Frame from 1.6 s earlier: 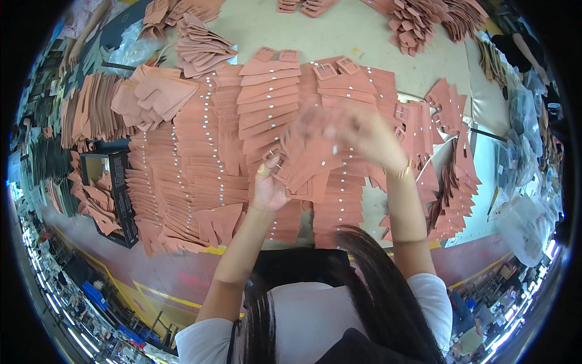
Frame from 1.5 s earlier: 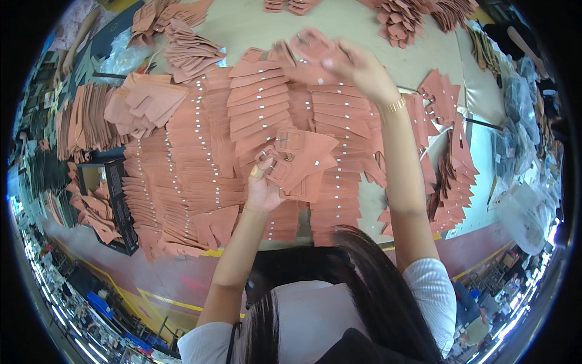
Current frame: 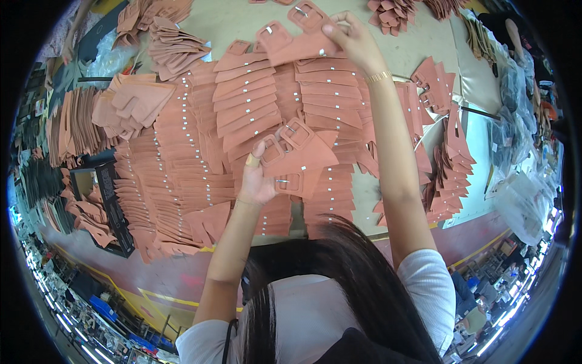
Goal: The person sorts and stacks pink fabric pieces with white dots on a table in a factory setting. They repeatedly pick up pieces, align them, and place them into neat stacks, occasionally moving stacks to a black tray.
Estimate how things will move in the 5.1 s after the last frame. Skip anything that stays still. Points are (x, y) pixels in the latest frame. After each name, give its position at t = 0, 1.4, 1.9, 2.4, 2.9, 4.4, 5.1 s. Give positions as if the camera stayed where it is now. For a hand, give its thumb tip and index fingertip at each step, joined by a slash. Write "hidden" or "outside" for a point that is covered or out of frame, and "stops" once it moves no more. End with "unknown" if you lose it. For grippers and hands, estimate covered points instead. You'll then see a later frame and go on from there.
pink double-buckle fabric piece: (298, 41) (314, 48) stops
pink double-buckle fabric piece: (300, 153) (301, 23) (310, 33) (263, 16) (256, 46) (155, 217) (159, 184)
pink double-buckle fabric piece: (300, 180) (304, 165) (290, 164) (292, 172) (287, 179) (279, 256) (255, 220)
pink double-buckle fabric piece: (241, 57) (241, 57) (241, 57) (241, 57) (248, 56) (156, 228) (146, 231)
left hand: (260, 140)/(284, 131) (283, 155)/(286, 132) (264, 154)/(272, 135) (266, 161)/(275, 152) (264, 169)/(274, 159) (266, 232)/(277, 226) (245, 236)/(248, 213)
right hand: (323, 32)/(326, 27) (309, 15)/(312, 10) (320, 26)/(325, 17) (285, 4)/outside (270, 40)/(280, 28) (156, 219)/(161, 213) (170, 177)/(166, 158)

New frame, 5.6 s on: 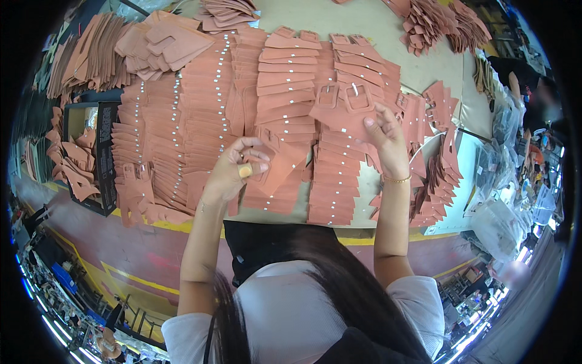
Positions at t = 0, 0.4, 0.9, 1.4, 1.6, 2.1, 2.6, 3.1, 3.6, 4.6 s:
pink double-buckle fabric piece: (346, 111) (361, 93) (373, 94) (389, 96) (389, 96) (385, 100) (381, 113) (378, 123) (361, 133) (338, 148)
pink double-buckle fabric piece: (277, 162) (280, 155) (274, 146) (265, 164) (266, 168) (248, 139) (253, 63) (259, 95) (249, 132) (247, 161)
left hand: (264, 167)/(261, 143) (275, 161)/(262, 128) (258, 143)/(259, 127) (241, 163)/(243, 145) (243, 168)/(244, 149) (229, 138)/(232, 118) (249, 74)/(244, 43) (248, 118)/(246, 81) (247, 152)/(249, 123) (248, 187)/(250, 168)
right hand: (366, 118)/(364, 102) (376, 103)/(375, 88) (388, 104)/(387, 90) (404, 106)/(404, 93) (405, 106)/(404, 93) (403, 109)/(402, 96) (400, 123)/(400, 108) (397, 132)/(399, 116) (385, 139)/(386, 123) (365, 148)/(366, 131)

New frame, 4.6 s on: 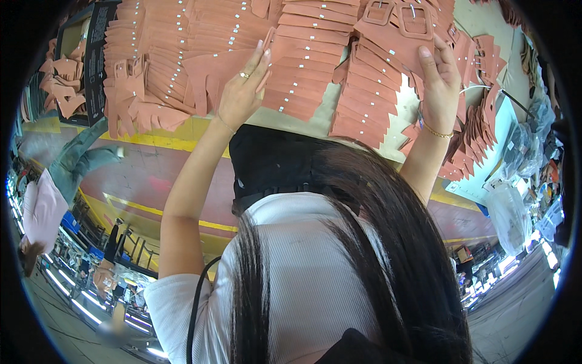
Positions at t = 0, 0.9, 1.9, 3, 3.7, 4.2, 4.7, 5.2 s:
pink double-buckle fabric piece: (394, 32) (379, 35) outside (456, 3) (460, 1) stops
pink double-buckle fabric piece: (266, 45) (263, 65) (323, 38) outside (373, 11) outside outside outside
left hand: (263, 79)/(270, 52) (262, 94)/(267, 71) (284, 58)/(288, 29) (309, 2)/outside outside outside outside outside
right hand: (422, 48)/(423, 33) (407, 45)/(407, 29) outside (458, 16)/(464, 14) (392, 28)/(392, 20) outside outside outside

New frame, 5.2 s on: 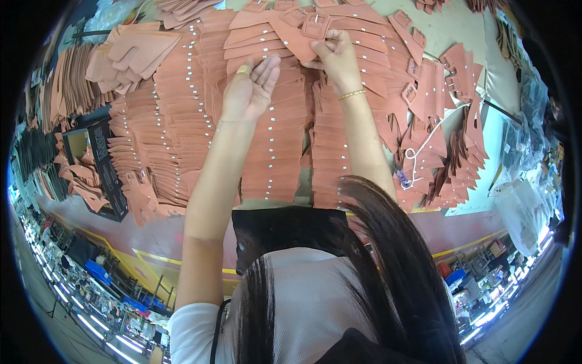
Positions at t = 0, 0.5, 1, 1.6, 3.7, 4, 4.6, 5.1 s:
pink double-buckle fabric piece: (343, 9) (343, 9) hidden hidden outside (278, 7) (135, 119) (141, 167)
pink double-buckle fabric piece: (298, 32) (254, 89) (229, 111) (141, 168) (137, 188) (137, 188) (137, 188) hidden
pink double-buckle fabric piece: (253, 16) (253, 16) hidden hidden (270, 9) (273, 14) (135, 140) (140, 183)
left hand: (245, 62)/(256, 60) (224, 96)/(237, 94) (223, 113)/(224, 104) (142, 173)/(143, 172) (250, 6)/(243, 9) (257, 1)/(255, 1) (120, 122)/(122, 118) (132, 168)/(134, 170)
right hand: (312, 40)/(321, 34) (282, 85)/(285, 80) (277, 105)/(282, 101) (276, 124)/(278, 118) outside (288, 1)/outside (344, 27)/(347, 19) (345, 50)/(345, 40)

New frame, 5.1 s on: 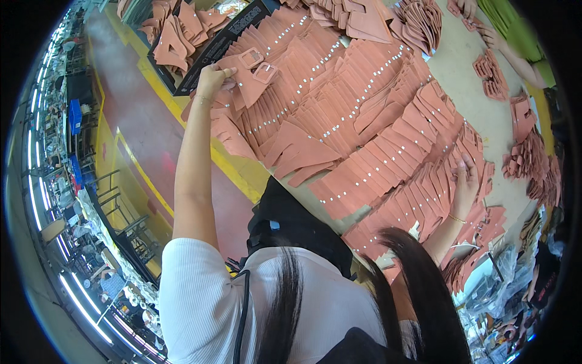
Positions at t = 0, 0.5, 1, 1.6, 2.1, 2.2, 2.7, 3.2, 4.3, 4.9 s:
pink double-buckle fabric piece: (480, 150) (480, 150) (467, 144) (484, 129) (440, 103) (439, 104) (351, 62) (250, 71) stops
pink double-buckle fabric piece: (247, 76) (237, 75) (245, 76) (260, 76) (260, 76) (260, 76) (260, 76) hidden hidden hidden
pink double-buckle fabric piece: (247, 87) (228, 84) hidden hidden hidden hidden hidden hidden hidden hidden
pink double-buckle fabric piece: (438, 102) (438, 102) (438, 102) (438, 102) (435, 105) (435, 106) (356, 78) (250, 81) hidden hidden
pink double-buckle fabric piece: hidden hidden hidden (482, 156) (482, 156) (482, 156) hidden hidden (463, 147) (466, 101)
left hand: (235, 68)/(231, 70) (218, 70)/(215, 74) (305, 43)/(303, 34) (421, 96)/(411, 81) (434, 94)/(430, 90) (436, 95)/(435, 90) (347, 42)/(344, 33) (237, 58)/(239, 55) (401, 89)/(401, 73) (427, 92)/(423, 85)
right hand: (461, 162)/(462, 155) (480, 188)/(481, 182) (474, 148)/(483, 152) (485, 130)/(488, 130) (445, 106)/(445, 104) (447, 107)/(450, 106) (466, 151)/(467, 144) (455, 157)/(456, 147) (460, 153)/(473, 161) (476, 117)/(476, 114)

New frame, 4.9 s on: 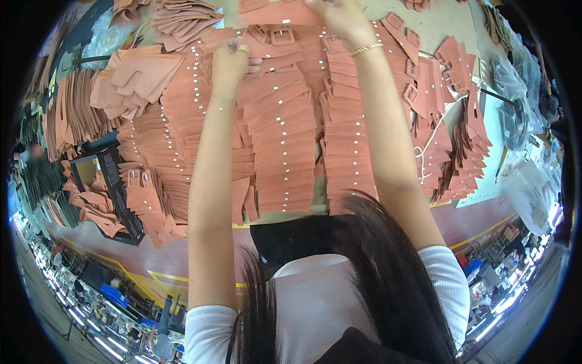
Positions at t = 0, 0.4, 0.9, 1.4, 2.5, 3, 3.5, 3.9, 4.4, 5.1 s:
pink double-buckle fabric piece: (277, 11) (266, 41) (136, 143) (143, 180) (135, 186) (135, 186) hidden hidden hidden hidden
pink double-buckle fabric piece: (271, 45) (262, 50) (145, 157) (147, 187) hidden hidden hidden hidden hidden hidden
pink double-buckle fabric piece: (341, 50) (341, 50) (341, 50) (341, 50) (348, 43) (233, 134) (139, 164) (135, 170) stops
pink double-buckle fabric piece: hidden hidden (287, 74) (287, 74) (284, 76) (268, 120) (154, 156) (142, 173) hidden hidden
left hand: (249, 48)/(243, 45) (252, 49)/(245, 41) (115, 152)/(109, 136) (132, 183)/(133, 176) (267, 98)/(275, 90) (220, 147)/(210, 140) (133, 166)/(120, 173) (133, 171)/(106, 178) (207, 109)/(209, 106) (239, 88)/(241, 98)
right hand: (308, 6)/(308, 2) (284, 38)/(288, 26) (367, 52)/(377, 37) (368, 55)/(384, 37) (367, 37)/(364, 29) (261, 146)/(262, 134) (279, 150)/(277, 141) (368, 83)/(370, 73) (378, 62)/(382, 56) (373, 66)/(380, 57)

